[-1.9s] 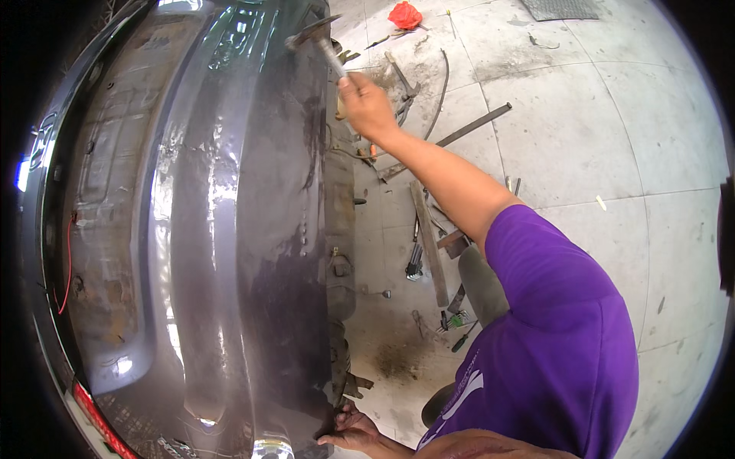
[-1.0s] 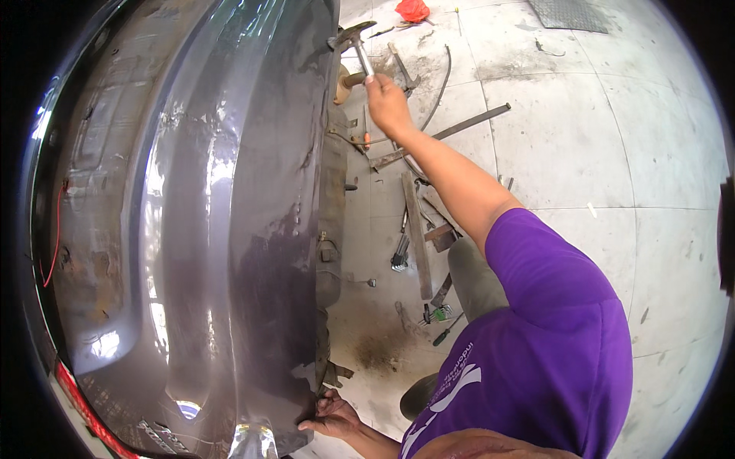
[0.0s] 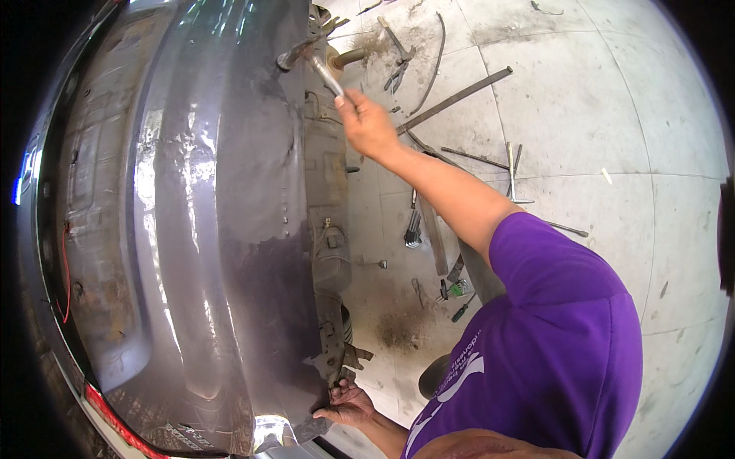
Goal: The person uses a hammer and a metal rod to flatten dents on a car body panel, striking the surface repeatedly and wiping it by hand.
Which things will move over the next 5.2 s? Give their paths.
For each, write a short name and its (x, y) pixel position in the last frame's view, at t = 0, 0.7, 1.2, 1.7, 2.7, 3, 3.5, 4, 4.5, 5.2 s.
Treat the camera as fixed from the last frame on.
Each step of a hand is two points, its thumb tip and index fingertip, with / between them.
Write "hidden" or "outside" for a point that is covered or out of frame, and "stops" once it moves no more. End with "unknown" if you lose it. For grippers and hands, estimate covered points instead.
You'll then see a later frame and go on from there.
steel body hammer: (324, 72) (320, 109) (381, 85) (331, 96) (331, 117) (335, 94) (342, 95) (316, 114) (293, 123) (269, 124)
dark gray car tailgate: (197, 209) (207, 233) (223, 266) (239, 288) (211, 264) (205, 256) (202, 249) (210, 264) (221, 270) (219, 265)
left hand: (313, 418)/(327, 389) (316, 415)/(336, 394) (326, 413)/(333, 382) (327, 410)/(348, 383) (320, 414)/(326, 380) (319, 414)/(332, 387) (317, 412)/(320, 385) (322, 411)/(334, 386) (324, 410)/(329, 385) (326, 402)/(330, 379)
right hand: (339, 101)/(339, 96) (339, 141)/(339, 130) (386, 115)/(378, 114) (349, 119)/(342, 127) (348, 145)/(351, 152) (347, 125)/(345, 131) (344, 134)/(342, 140) (326, 148)/(332, 151) (316, 153)/(323, 157) (301, 145)/(317, 146)

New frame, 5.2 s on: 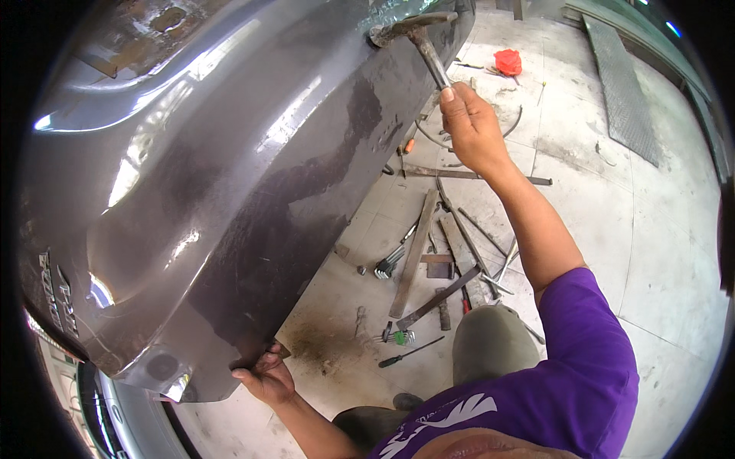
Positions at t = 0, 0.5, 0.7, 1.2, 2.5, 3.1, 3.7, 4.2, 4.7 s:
steel body hammer: (432, 60) (411, 90) (417, 113) (475, 121) (458, 47) (505, 50) (522, 76) (512, 60) (506, 70)
dark gray car tailgate: (230, 143) (218, 155) (213, 159) (204, 173) (189, 127) (193, 114) (192, 104) (181, 110) (180, 114)
left hand: (231, 375)/(252, 351) (234, 374)/(250, 344) (236, 370)/(252, 340) (233, 377)/(262, 355) (214, 420)/(252, 389) (215, 421)/(256, 403) (209, 421)/(235, 396) (207, 419)/(245, 401) (215, 422)/(226, 388)
right hand: (444, 94)/(443, 110) (436, 125)/(435, 135) (423, 149)/(425, 154) (461, 164)/(443, 174) (459, 98)/(449, 117) (498, 88)/(480, 111) (502, 112)/(479, 121) (497, 101)/(478, 113) (480, 114)/(464, 125)

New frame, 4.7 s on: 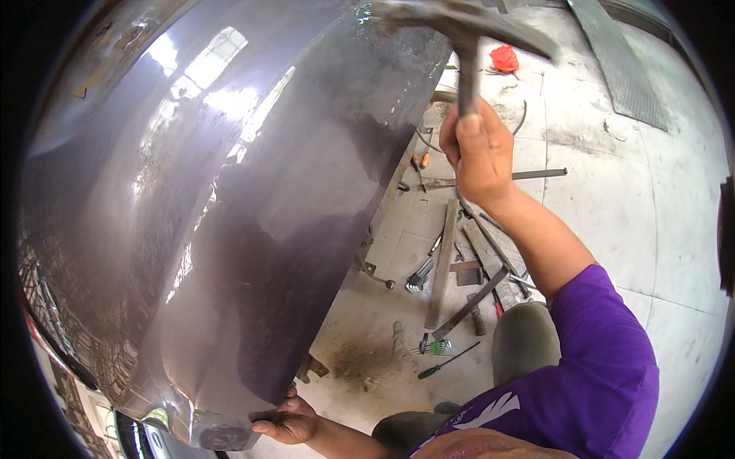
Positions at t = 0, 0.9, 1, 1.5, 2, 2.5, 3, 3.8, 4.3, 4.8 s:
steel body hammer: (467, 73) (486, 116) (499, 129) (454, 133) (523, 146) (473, 209) (421, 219) (406, 222) stops
dark gray car tailgate: (201, 161) (202, 196) (206, 198) (192, 224) (193, 211) (223, 176) (241, 196) (230, 207) (237, 191) (236, 195)
left hand: (251, 428)/(262, 397) (264, 428)/(293, 398) (258, 424)/(291, 394) (263, 423)/(252, 372) (262, 419)/(270, 375) (266, 397)/(294, 378) (273, 372)/(285, 352) (323, 378)/(294, 360) (366, 197)/(346, 139) (364, 254)/(359, 209)
right hand: (451, 121)/(444, 133) (484, 155)/(464, 170) (469, 167)/(459, 175) (453, 182)/(449, 185) (461, 160)/(458, 119) (408, 217)/(412, 185) (379, 234)/(376, 222) (371, 242)/(355, 239) (371, 242)/(353, 237) (374, 256)/(348, 239)

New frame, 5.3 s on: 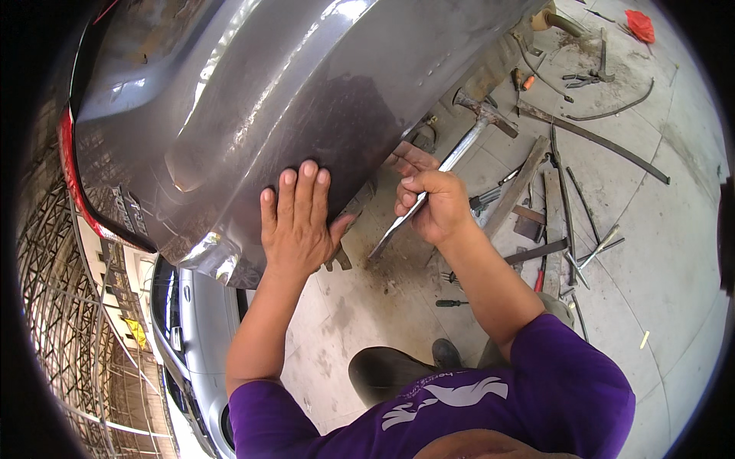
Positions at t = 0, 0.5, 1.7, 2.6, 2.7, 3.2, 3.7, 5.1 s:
steel body hammer: (461, 148) (464, 146) (459, 149) (463, 151) (465, 150) (476, 147) (560, 134) (600, 121)
dark gray car tailgate: (258, 86) (262, 77) (261, 83) (252, 108) (254, 107) (256, 115) (263, 125) (283, 45)
left hand: (349, 213)/(318, 168) (395, 128)/(401, 69) (316, 240)/(298, 203) (332, 238)/(301, 208) (325, 241)/(295, 215) (278, 278)/(243, 263) (268, 276)/(253, 263) (295, 287)/(247, 261)
right hand: (412, 179)/(395, 149) (413, 179)/(395, 152) (415, 179)/(396, 149) (425, 185)/(402, 147) (426, 185)/(403, 147) (437, 185)/(416, 136) (534, 169)/(528, 130) (582, 146)/(584, 140)

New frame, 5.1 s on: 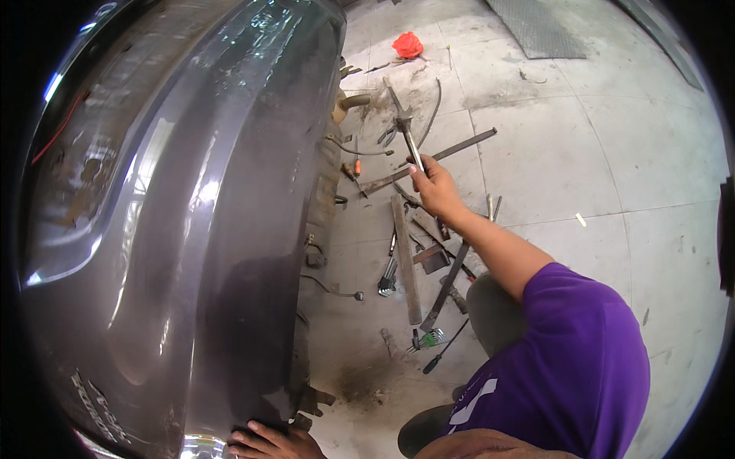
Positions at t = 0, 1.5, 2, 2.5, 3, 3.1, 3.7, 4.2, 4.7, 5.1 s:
steel body hammer: (411, 145) hidden hidden (494, 209) (508, 216) (502, 209) (536, 136) stops
T-shaped metal rod: (490, 209) (490, 209) (490, 209) (490, 209) (490, 209) (490, 209) (482, 213) (495, 218) (504, 194) (455, 131)
dark gray car tailgate: (184, 224) (200, 244) (225, 309) (230, 336) (243, 292) (246, 265) (228, 187) (219, 144) (206, 157) (207, 147)
left hand: (301, 421)/(246, 421) (275, 437)/(243, 430) (268, 420)/(252, 414) (271, 419)/(258, 407) (263, 429)/(234, 425) (261, 430)/(232, 429) (254, 422)/(211, 419) (259, 425)/(226, 417) (267, 433)/(226, 420) (259, 402)/(223, 399)
right hand: (412, 170)/(412, 166) (304, 13)/(315, 10) (283, 69)/(294, 64) (485, 191)/(495, 189) (525, 225)/(520, 218) (518, 229)/(515, 221) (488, 212)/(483, 211) (508, 209)/(508, 211) (525, 192)/(528, 193) (485, 155)/(478, 156)

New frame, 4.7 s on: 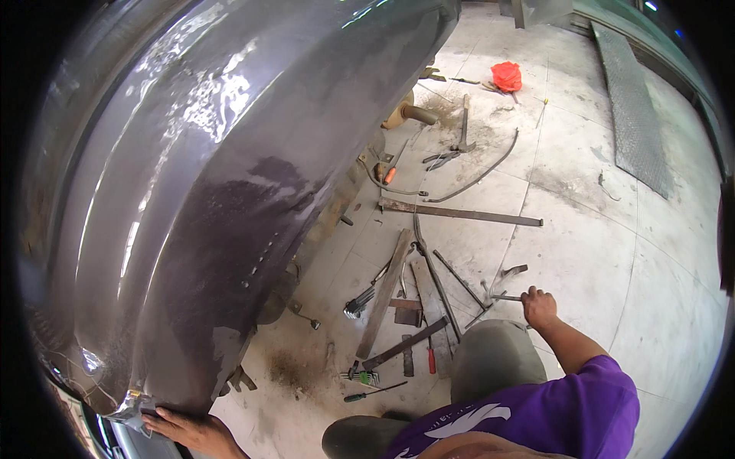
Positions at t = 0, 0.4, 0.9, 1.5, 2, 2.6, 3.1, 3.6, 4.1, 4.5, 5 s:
T-shaped metal rod: (504, 298) (494, 230) (524, 93) (575, 59) (488, 41) outside (535, 11) (533, 11) (513, 7) (493, 6) outside
dark gray car tailgate: (178, 172) (180, 163) (165, 121) (188, 70) stops
left hand: (184, 415)/(154, 406) (183, 402)/(154, 406) (180, 418)/(137, 427) (175, 432)/(134, 442) (169, 440)/(134, 435) (177, 431)/(136, 439) (186, 422)/(137, 441) (185, 421)/(138, 439) (186, 428)/(138, 437) (186, 437)/(139, 445) (184, 425)/(138, 439)
right hand: (526, 302)/(529, 303) (510, 262)/(503, 255) (508, 183)/(511, 148) (513, 155)/(537, 122) (492, 147)/(501, 113) (502, 97)/(516, 62) (499, 91)/(510, 59) (501, 79)/(511, 46) (506, 80)/(513, 52) (500, 90)/(491, 59) (493, 72)/(499, 39)

